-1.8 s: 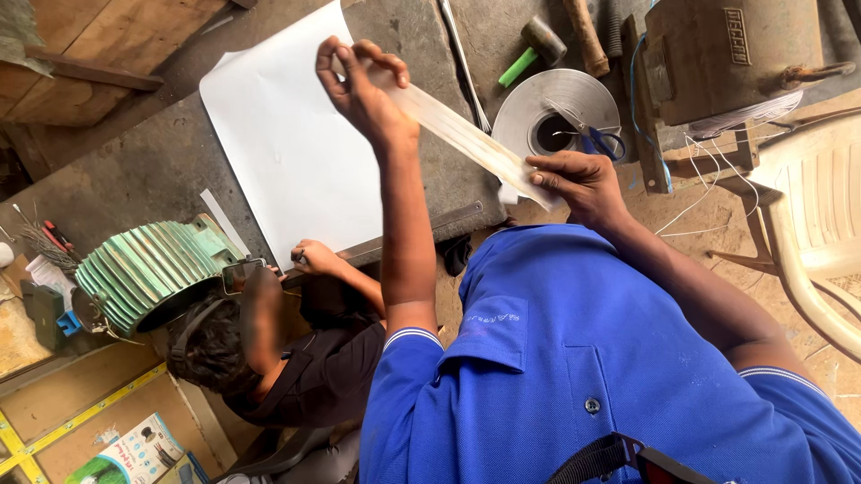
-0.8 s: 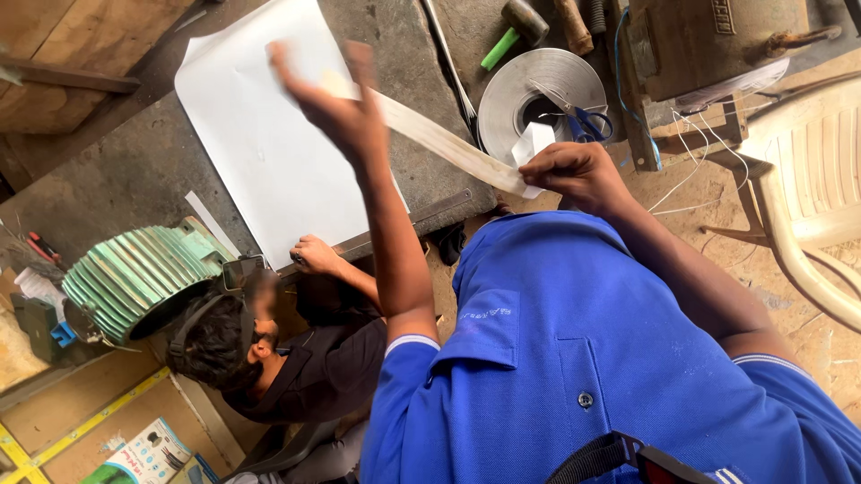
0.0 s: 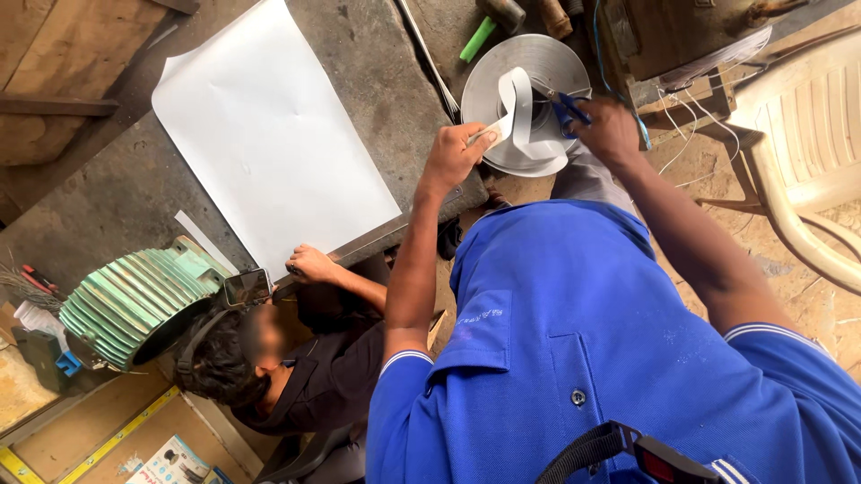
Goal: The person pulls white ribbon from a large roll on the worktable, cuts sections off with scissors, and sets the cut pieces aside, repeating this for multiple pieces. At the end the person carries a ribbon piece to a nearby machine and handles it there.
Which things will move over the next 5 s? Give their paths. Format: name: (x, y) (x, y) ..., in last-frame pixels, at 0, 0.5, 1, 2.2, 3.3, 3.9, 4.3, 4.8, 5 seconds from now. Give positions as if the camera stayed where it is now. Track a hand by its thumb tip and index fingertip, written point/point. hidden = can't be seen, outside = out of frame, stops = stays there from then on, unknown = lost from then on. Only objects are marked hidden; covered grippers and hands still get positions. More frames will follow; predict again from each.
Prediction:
blue-handled scissors: (564, 106) (561, 119) (523, 157) (516, 135) (517, 133) (517, 133) (537, 109) (564, 97) (564, 97)
beige template strip: (482, 136) (462, 116) (446, 60) (485, 93) (483, 94) (478, 91) (468, 94) (460, 136) (475, 130)
loose end of white ribbon roll: (519, 108) (511, 110) (478, 106) (497, 79) (500, 76) (492, 69) (503, 49) stops
cut white ribbon piece: hidden hidden hidden hidden hidden hidden (487, 139) (460, 163) (478, 152)
left hand: (495, 134)/(496, 135) (466, 112)/(473, 120) (449, 56)/(458, 66) (487, 94)/(495, 99) (490, 91)/(495, 94) (491, 88)/(495, 94) (471, 90)/(480, 94) (462, 122)/(460, 118) (472, 116)/(472, 112)
right hand: (568, 122)/(574, 102) (565, 153)/(557, 142) (544, 192)/(515, 181) (532, 176)/(513, 171) (533, 178)/(515, 170) (533, 172)/(521, 174) (530, 141)/(535, 143) (535, 144)/(549, 114) (496, 167)/(488, 139)

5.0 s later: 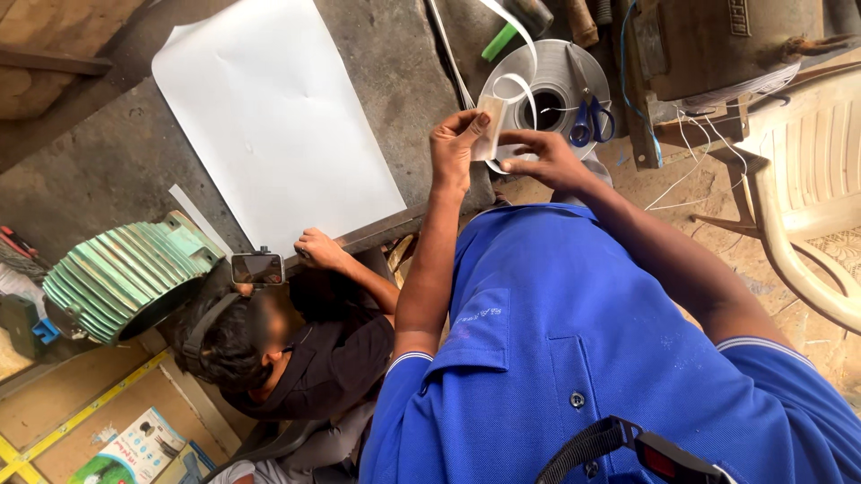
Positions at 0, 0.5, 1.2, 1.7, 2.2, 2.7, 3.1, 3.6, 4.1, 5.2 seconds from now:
beige template strip: (487, 128) (439, 99) (410, 130) (438, 142) (451, 65) (427, 45) (450, 51) (445, 58) (477, 144) (535, 116)
loose end of white ribbon roll: (525, 67) (525, 67) (525, 67) (525, 67) (525, 67) (525, 67) (525, 67) (525, 67) (524, 71) (541, 50)
cut white ribbon piece: (490, 151) (450, 123) (434, 38) (437, 26) (415, 21) (420, 36) (416, 26) (431, 35) stops
left hand: (486, 113)/(486, 109) (411, 47)/(422, 46) (405, 114)/(410, 126) (444, 122)/(439, 136) (482, 44)/(449, 60) (445, 20)/(429, 46) (480, 40)/(450, 50) (453, 27)/(446, 51) (471, 135)/(482, 138) (537, 70)/(533, 39)
right hand: (505, 167)/(499, 138) (480, 144)/(481, 150) (470, 91)/(482, 101) (466, 73)/(474, 77) (469, 90)/(474, 84) (473, 120)/(487, 125) (471, 108)/(481, 108) (485, 153)/(493, 148) (518, 71)/(524, 60) (546, 160)/(551, 139)

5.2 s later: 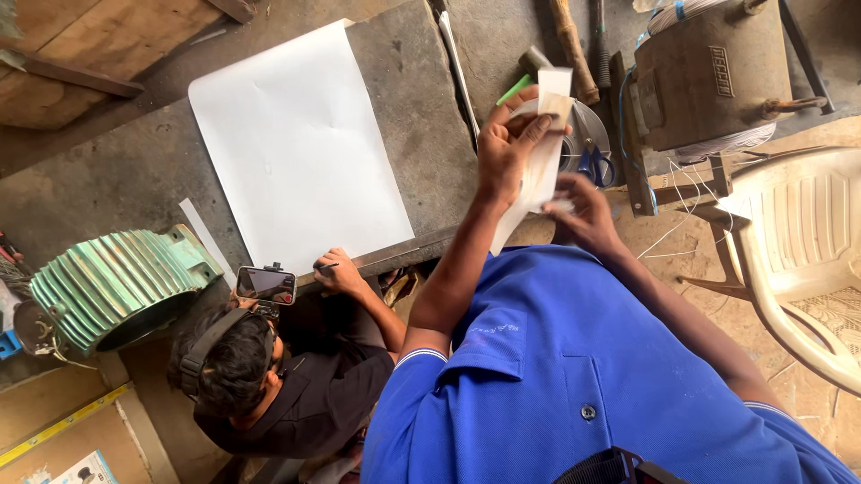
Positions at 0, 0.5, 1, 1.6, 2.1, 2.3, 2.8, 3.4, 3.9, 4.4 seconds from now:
beige template strip: (541, 161) (559, 146) (551, 162) (547, 170) (546, 174) (543, 170) (545, 172) (501, 162) (457, 168) (451, 173)
loose end of white ribbon roll: (553, 101) (571, 127) (549, 221) (554, 220) (558, 224) (563, 220) (554, 209) (543, 207) (460, 177) (481, 196)
left hand: (545, 122)/(541, 96) (558, 146)/(566, 130) (564, 140)/(562, 106) (555, 133)/(548, 117) (540, 130)/(545, 117) (526, 123)/(530, 98) (535, 138)/(545, 120) (429, 86)/(445, 83) (339, 86)/(325, 66) (331, 89)/(316, 71)
right hand: (547, 205)/(552, 187) (550, 181)/(553, 180) (547, 194)/(543, 192) (548, 192)/(545, 195) (547, 195)/(550, 189) (551, 192)/(561, 165) (552, 193)/(557, 174) (534, 205)/(532, 179) (531, 219)/(523, 204) (530, 229)/(523, 214)

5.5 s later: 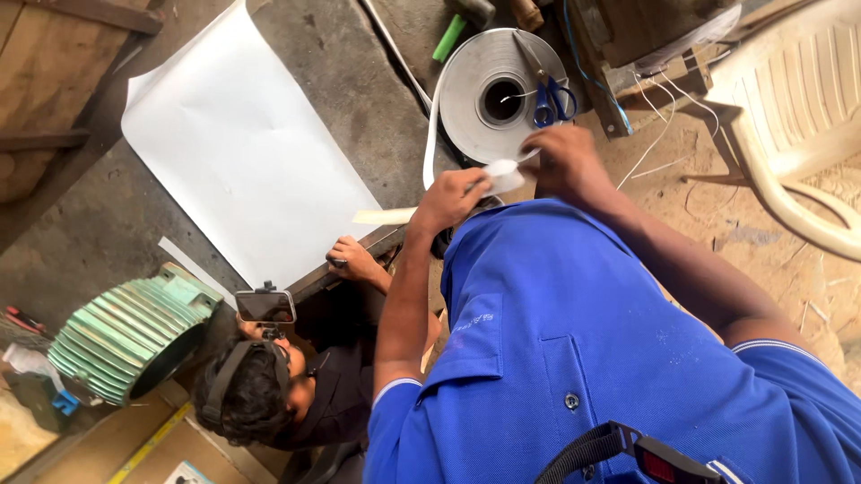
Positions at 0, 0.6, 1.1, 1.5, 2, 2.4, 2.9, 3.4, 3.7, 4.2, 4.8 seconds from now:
blue-handled scissors: (545, 86) (526, 101) (525, 156) (480, 139) (483, 147) (497, 144) (522, 120) (544, 144) (570, 171) (569, 143) (526, 151)
beige template strip: (397, 215) (447, 152) (412, 85) (398, 120) (395, 141) (406, 150) (424, 156) (430, 157) (436, 156) (435, 136) (427, 115)
loose end of white ribbon roll: (500, 175) (468, 138) (453, 60) (434, 51) (431, 73) (440, 82) (451, 92) (456, 101) (457, 109) (454, 111) (447, 104)
left hand: (490, 185)/(488, 181) (454, 139)/(454, 142) (422, 71)/(426, 74) (402, 94)/(408, 99) (394, 118)/(404, 126) (402, 131)/(411, 137) (419, 138)/(428, 144) (427, 141)/(436, 145) (435, 141)/(443, 145) (434, 126)/(443, 129) (427, 105)/(435, 107)
right hand: (534, 165)/(530, 150) (524, 116)/(532, 117) (532, 173)/(524, 180) (483, 122)/(505, 110) (480, 123)/(486, 107) (498, 123)/(498, 101) (535, 95)/(502, 83) (560, 146)/(568, 146) (596, 158)/(584, 174) (575, 180)/(564, 168) (534, 188)/(511, 174)

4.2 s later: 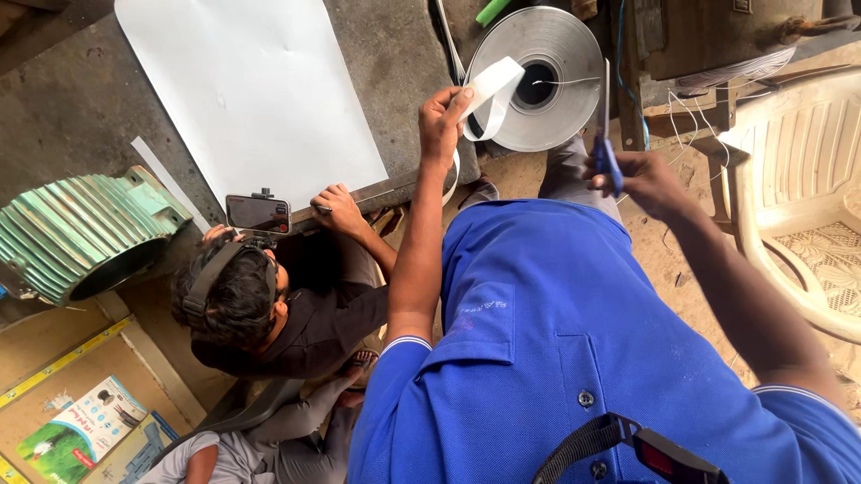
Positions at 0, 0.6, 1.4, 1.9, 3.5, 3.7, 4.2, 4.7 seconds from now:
blue-handled scissors: (604, 142) (565, 137) (530, 127) (529, 124) (593, 64) (601, 53) stops
beige template strip: (467, 100) (466, 74) (490, 85) (490, 85) (446, 146) (443, 173) (434, 219) (406, 129)
loose end of white ribbon roll: (502, 74) (501, 61) (523, 87) (523, 82) (479, 123) stops
cut white ribbon piece: (449, 38) (449, 38) (449, 38) (449, 38) (449, 38) (449, 38) (448, 15) (443, 12)
cut white ribbon piece: hidden hidden hidden hidden (474, 204) (475, 223) (482, 249) (452, 187)
left hand: (469, 88)/(476, 94) (471, 62)/(477, 68) (502, 78)/(505, 79) (502, 77)/(502, 76) (443, 137)/(451, 147) (442, 166)/(452, 178) (442, 214)/(447, 211) (408, 117)/(435, 119)
right hand: (596, 184)/(587, 169) (558, 180)/(535, 161) (535, 156)/(517, 159) (535, 153)/(519, 160) (577, 103)/(588, 83) (499, 86)/(507, 71) outside/(479, 3) outside

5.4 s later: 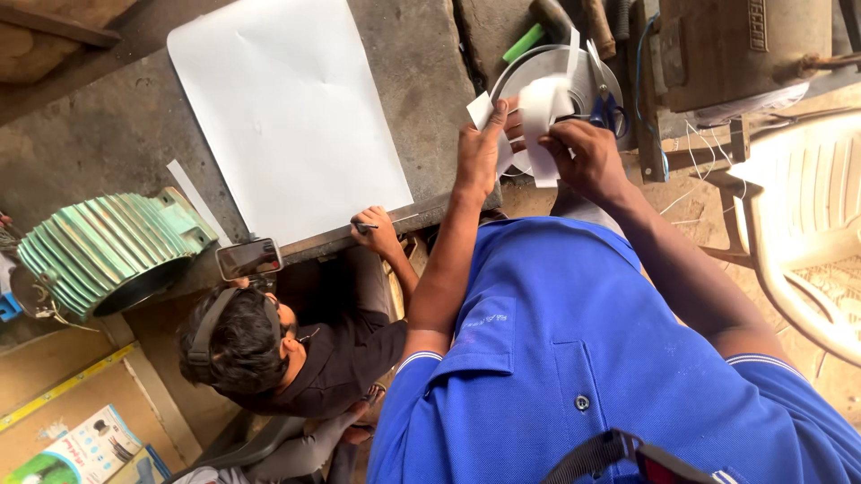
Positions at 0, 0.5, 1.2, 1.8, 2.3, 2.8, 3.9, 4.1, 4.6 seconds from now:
beige template strip: (482, 114) (497, 140) (508, 145) (510, 137) (517, 139) (530, 151) (554, 162) (541, 146) (458, 97)
cut white ribbon piece: (540, 124) (554, 119) (554, 136) (562, 130) (579, 116) (565, 124) (543, 168) (526, 127) (397, 57)
cut white ribbon piece: (502, 156) (503, 172) (511, 160) (516, 167) (523, 161) (534, 185) (561, 156) (552, 143) (540, 99)
left hand: (498, 104)/(517, 100) (501, 128)/(506, 139) (530, 150)/(519, 146) (509, 138)/(514, 144) (515, 139)/(522, 134) (526, 143)/(531, 140) (548, 167)/(556, 154) (538, 153)/(544, 143) (466, 67)/(452, 72)
right hand: (541, 142)/(548, 136) (554, 136)/(561, 136) (557, 141)/(554, 140) (562, 140)/(558, 138) (574, 131)/(575, 128) (568, 131)/(578, 102) (578, 155)/(568, 158) (562, 151)/(562, 149) (630, 70)/(628, 75)

